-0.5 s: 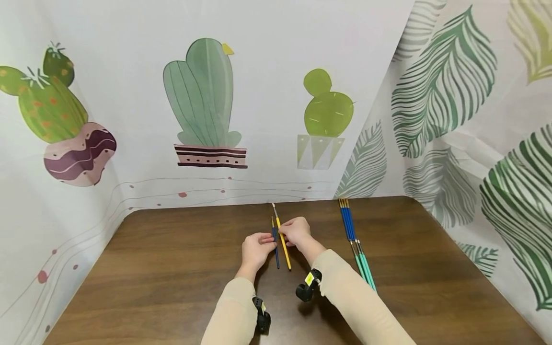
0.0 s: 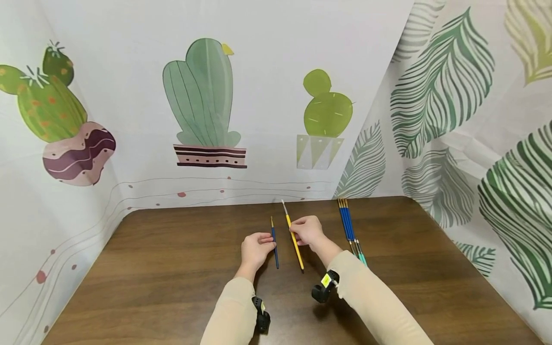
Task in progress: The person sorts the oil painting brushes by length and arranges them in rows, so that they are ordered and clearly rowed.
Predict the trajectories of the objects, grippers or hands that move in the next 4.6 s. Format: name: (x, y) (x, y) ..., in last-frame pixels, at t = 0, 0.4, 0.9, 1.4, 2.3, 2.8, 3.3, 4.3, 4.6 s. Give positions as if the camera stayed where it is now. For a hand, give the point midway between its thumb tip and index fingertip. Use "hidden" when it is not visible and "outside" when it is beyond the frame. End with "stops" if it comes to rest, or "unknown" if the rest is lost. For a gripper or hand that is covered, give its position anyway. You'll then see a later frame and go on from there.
long yellow paintbrush: (293, 237) (306, 236) (322, 236) (340, 238) (369, 258) (375, 272) (376, 276) stops
right hand: (291, 228) (304, 228) (323, 227) (340, 228) (368, 250) (374, 264) (374, 269) (370, 262) (369, 264)

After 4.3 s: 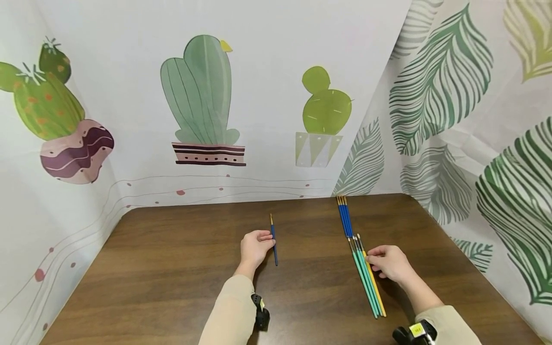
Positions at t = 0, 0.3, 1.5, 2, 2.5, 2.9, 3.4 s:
short blue paintbrush: (273, 240) (274, 239) (282, 230) (304, 224) (323, 221) (331, 220) (339, 218)
left hand: (274, 237) (275, 237) (282, 232) (305, 225) (323, 220) (332, 217) (339, 213)

